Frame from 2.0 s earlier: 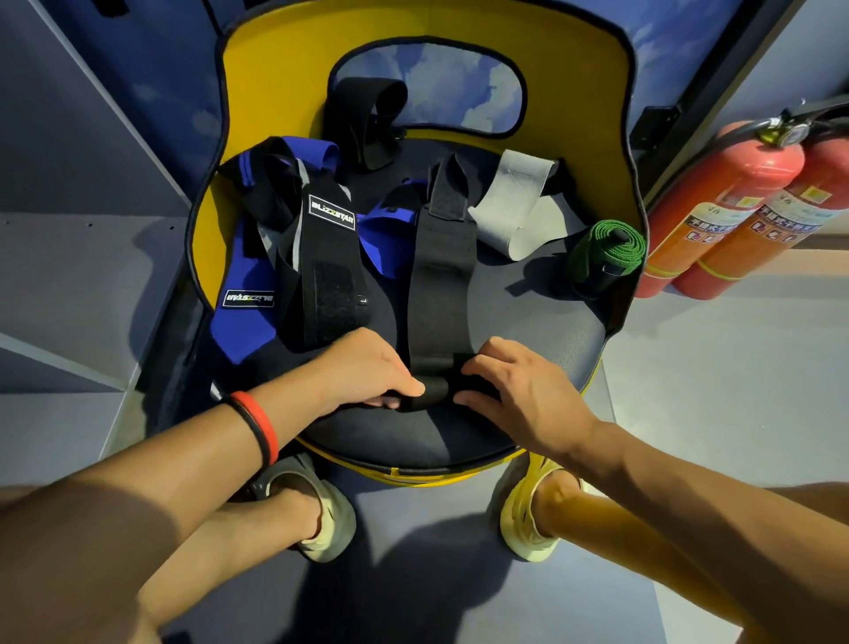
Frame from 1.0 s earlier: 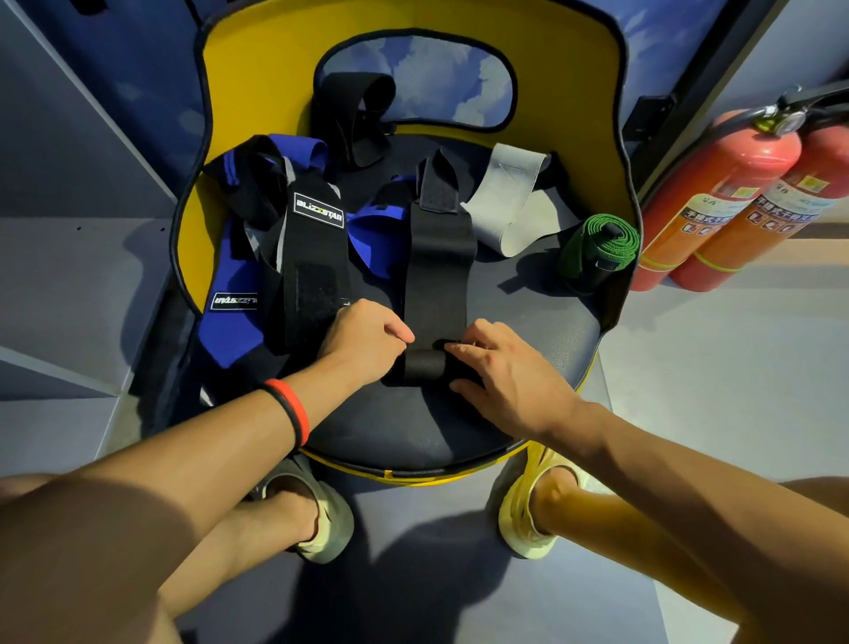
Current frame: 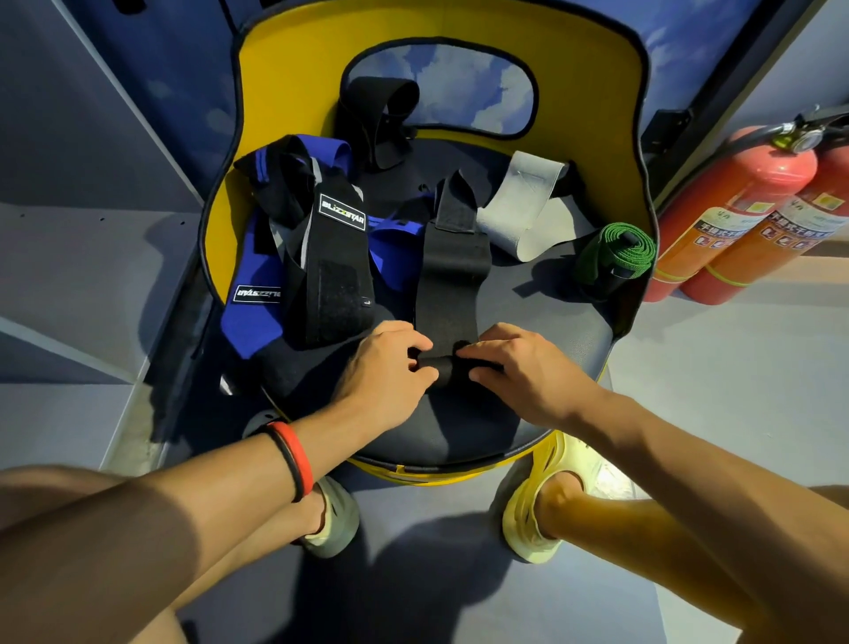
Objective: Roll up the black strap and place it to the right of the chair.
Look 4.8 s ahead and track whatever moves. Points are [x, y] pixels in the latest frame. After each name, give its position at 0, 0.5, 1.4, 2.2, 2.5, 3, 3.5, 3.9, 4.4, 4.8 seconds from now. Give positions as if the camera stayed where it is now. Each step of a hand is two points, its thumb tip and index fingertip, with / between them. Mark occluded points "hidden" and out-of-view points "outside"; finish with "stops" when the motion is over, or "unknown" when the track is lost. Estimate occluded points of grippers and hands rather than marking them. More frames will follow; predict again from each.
black strap with yellow lettering: [451, 303] [450, 297] [463, 323] [470, 332] [467, 324] [472, 321] [481, 321] [477, 326] [487, 315] [488, 313]
loosely coiled blue strap: [395, 252] [395, 252] [395, 252] [395, 252] [395, 252] [425, 269] [437, 272] [432, 246] stops
left hand: [430, 369]/[433, 341] [427, 336]/[430, 337] [444, 387]/[438, 364] [451, 373]/[439, 354] [456, 367]/[433, 366] [467, 296]/[449, 304] [423, 235]/[424, 225] [390, 202]/[394, 187] [433, 341]/[448, 304] [465, 322]/[447, 309]
right hand: [471, 366]/[455, 344] [464, 377]/[463, 341] [476, 384]/[470, 345] [481, 381]/[479, 360] [488, 386]/[477, 355] [490, 385]/[477, 345] [489, 387]/[481, 336] [487, 377]/[487, 327] [492, 349]/[496, 331] [468, 348]/[496, 320]

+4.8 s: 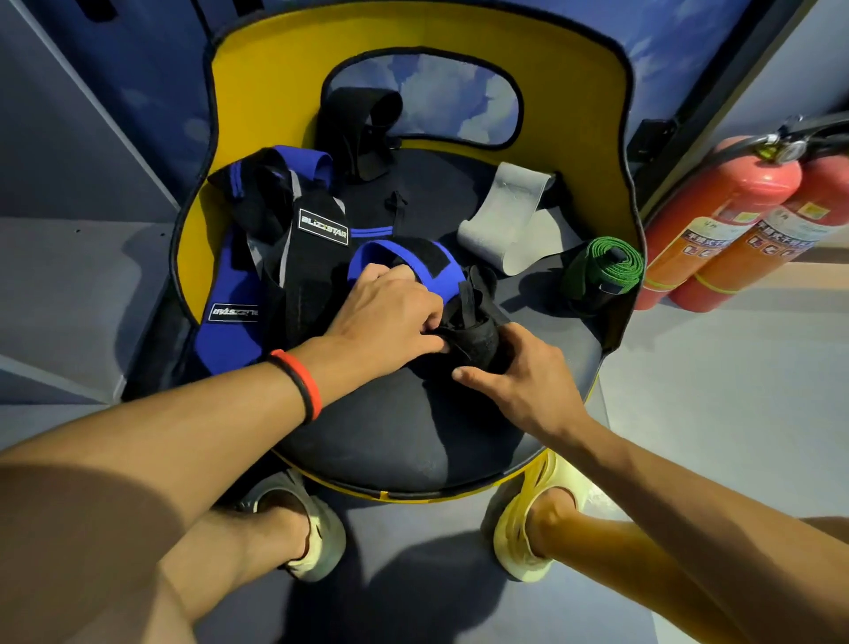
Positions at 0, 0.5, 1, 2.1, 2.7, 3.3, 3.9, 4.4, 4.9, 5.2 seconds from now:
black strap with yellow lettering: [474, 332] [484, 319] [489, 305] [462, 322] [447, 349] [447, 350] [453, 342] [449, 341] [446, 354] [440, 347]
loosely coiled blue strap: [413, 266] [418, 255] [415, 298] [385, 214] stops
left hand: [450, 341]/[431, 328] [455, 326]/[447, 310] [441, 313]/[460, 309] [367, 266]/[377, 199] [417, 344]/[448, 319] [408, 312]/[414, 282] [423, 292]/[444, 285] [446, 290]/[433, 265] [453, 340]/[411, 339] [430, 345]/[407, 346]
right hand: [453, 368]/[482, 338] [465, 342]/[481, 331] [475, 330]/[489, 317] [460, 348]/[481, 321] [464, 401]/[460, 351] [463, 409]/[457, 363] [459, 419]/[453, 367] [454, 412]/[445, 358] [450, 407]/[437, 352] [448, 409]/[441, 364]

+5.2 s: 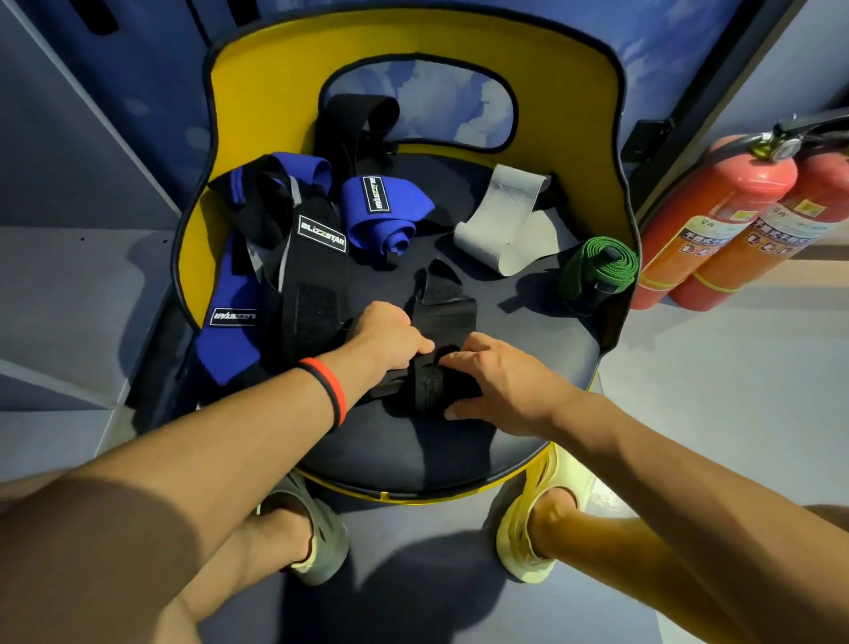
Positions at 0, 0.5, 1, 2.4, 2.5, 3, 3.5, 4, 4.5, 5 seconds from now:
black strap with yellow lettering: [438, 348] [440, 368] [446, 365] [440, 373] [435, 369] [447, 370] [449, 370] [452, 371] [458, 361] [461, 367]
left hand: [429, 347]/[405, 347] [449, 322]/[425, 322] [447, 319]/[429, 316] [449, 405]/[430, 357] [445, 406]/[426, 355] [446, 394]/[429, 351] [451, 378]/[435, 357] [461, 352]/[440, 348] [462, 314]/[430, 334] [450, 323]/[461, 343]
right hand: [446, 410]/[439, 365] [443, 425]/[441, 387] [442, 423]/[445, 395] [446, 361]/[445, 349] [444, 361]/[442, 349] [461, 404]/[459, 352] [469, 366]/[476, 370] [470, 348]/[458, 332] [465, 371]/[464, 335] [458, 399]/[459, 345]

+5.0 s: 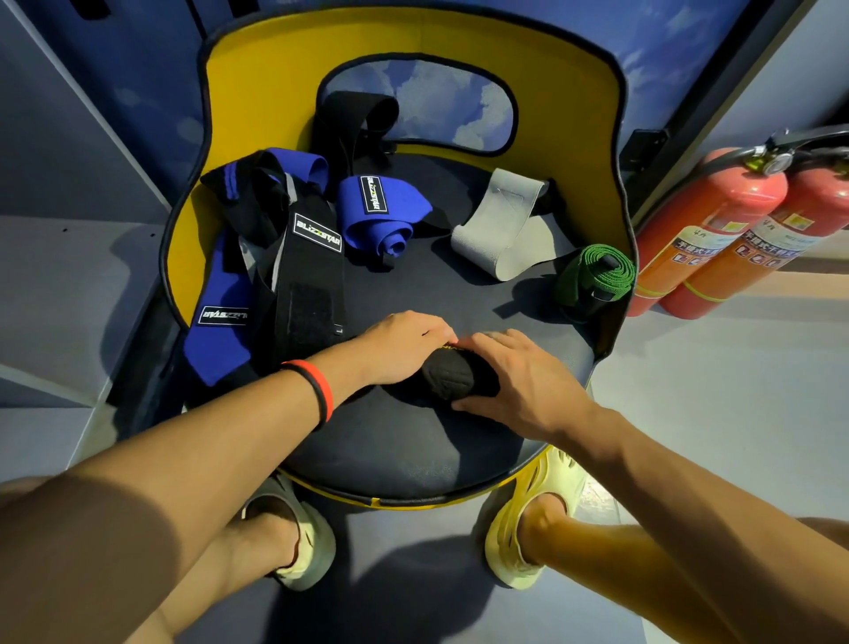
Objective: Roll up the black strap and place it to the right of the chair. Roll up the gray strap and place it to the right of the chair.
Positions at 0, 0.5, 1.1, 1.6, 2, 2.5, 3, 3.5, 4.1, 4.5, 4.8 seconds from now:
black strap with yellow lettering: [456, 372] [454, 363] [448, 362] [449, 357] [473, 340] [475, 345] [531, 245] [566, 201] [575, 231] stops
gray strap with pink label: [504, 227] [504, 227] [504, 227] [504, 227] [504, 227] [504, 227] [504, 227] [504, 221] [475, 254] [466, 254] [472, 260]
left hand: [446, 327]/[457, 348] [443, 319]/[444, 342] [440, 389]/[451, 324] [449, 382]/[450, 325] [483, 360]/[477, 298] [479, 380]/[480, 318] [493, 270]/[506, 228] [469, 281]/[478, 275] [424, 274]/[420, 285] [403, 303]/[423, 290] [370, 339]/[408, 328]
right hand: [453, 405]/[455, 350] [454, 384]/[466, 348] [446, 391]/[454, 331] [447, 383]/[456, 331] [454, 370]/[476, 331] [460, 376]/[484, 348] [503, 275]/[526, 227] [552, 223]/[589, 168] [571, 246]/[597, 229] [560, 254]/[597, 226] [533, 242]/[539, 227]

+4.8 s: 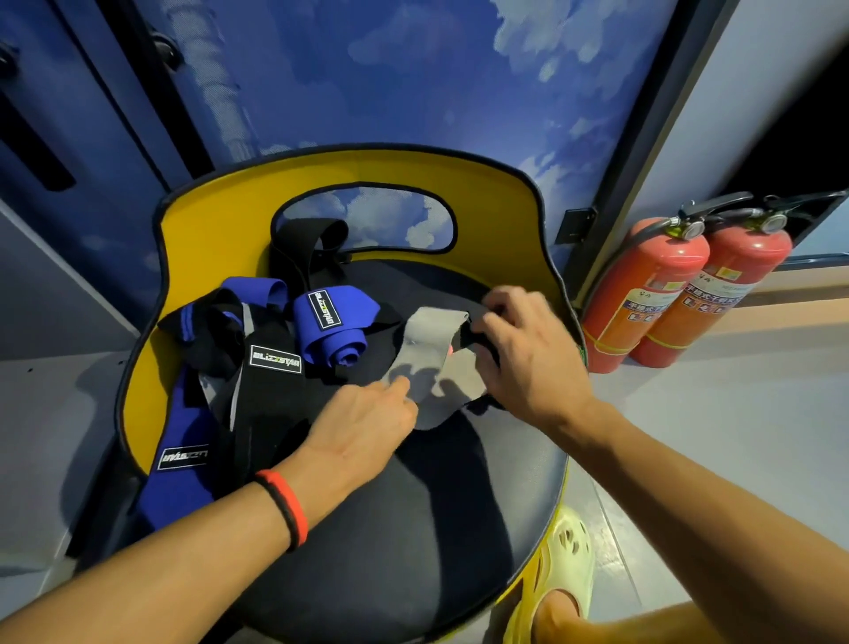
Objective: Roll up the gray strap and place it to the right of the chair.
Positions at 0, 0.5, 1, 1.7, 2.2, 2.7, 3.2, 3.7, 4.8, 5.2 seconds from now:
gray strap with pink label: [430, 363] [384, 442] [369, 439] [375, 529] [365, 530] [315, 559] [383, 479] [426, 455] [323, 513] [323, 513]
black strap with white logo patch: [267, 402] [267, 402] [267, 402] [267, 402] [267, 402] [267, 402] [267, 402] [267, 402] [279, 405] [309, 418]
gray strap with black end: [212, 389] [212, 389] [212, 389] [212, 389] [212, 389] [212, 389] [212, 389] [212, 389] [212, 389] [286, 393]
left hand: [337, 461]/[374, 445] [365, 500]/[404, 466] [361, 504]/[397, 463] [346, 387]/[362, 393] [313, 378]/[363, 382] [368, 388]/[384, 355] [396, 399]/[413, 347] [401, 363]/[415, 320] [256, 390]/[232, 371] [276, 396]/[281, 367]
right hand: [481, 346]/[484, 330] [411, 467]/[413, 459] [400, 446]/[410, 443] [374, 472]/[366, 456] [375, 424]/[362, 370] [378, 377]/[358, 368] [430, 371]/[426, 328] [422, 427]/[427, 386] [282, 422]/[292, 378] [275, 427]/[320, 382]

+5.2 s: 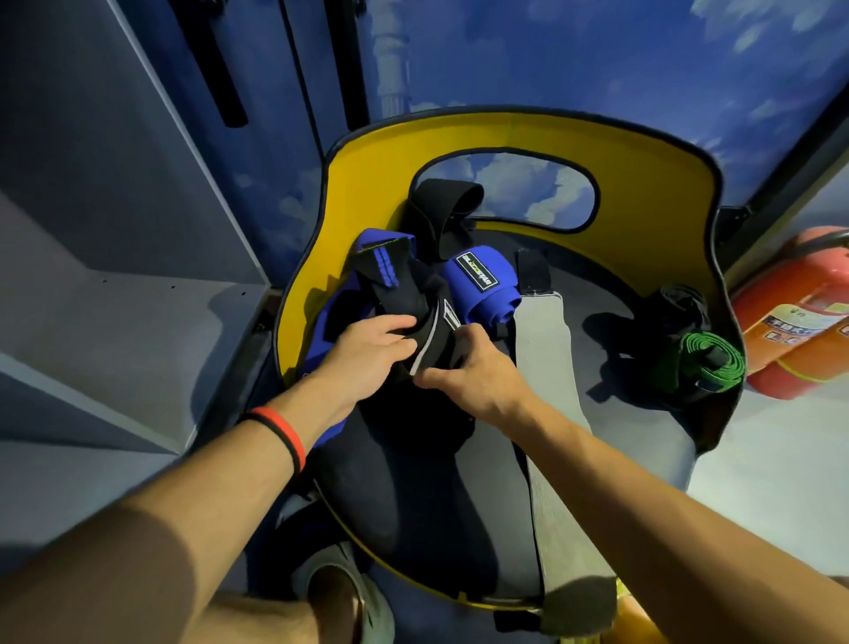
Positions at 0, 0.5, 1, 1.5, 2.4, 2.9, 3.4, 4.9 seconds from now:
black strap with white logo patch: [431, 372] [480, 351] [425, 380] [389, 348] [408, 310] [401, 305] [378, 357] [390, 309]
gray strap with black end: [424, 343] [427, 314] [446, 307] [443, 321] [489, 341] [492, 334] [460, 345] [456, 411]
left hand: [414, 344]/[418, 317] [377, 328]/[383, 313] [478, 322]/[470, 336] [383, 326]/[400, 314] [403, 335]/[439, 268] [381, 323]/[431, 267] [449, 283]/[452, 281] [411, 368]/[436, 345]
right hand: [414, 372]/[452, 338] [511, 337]/[494, 335] [448, 332]/[428, 351] [451, 362]/[461, 326] [515, 312]/[490, 325] [526, 316]/[517, 297] [477, 364]/[469, 343] [494, 370]/[505, 379]

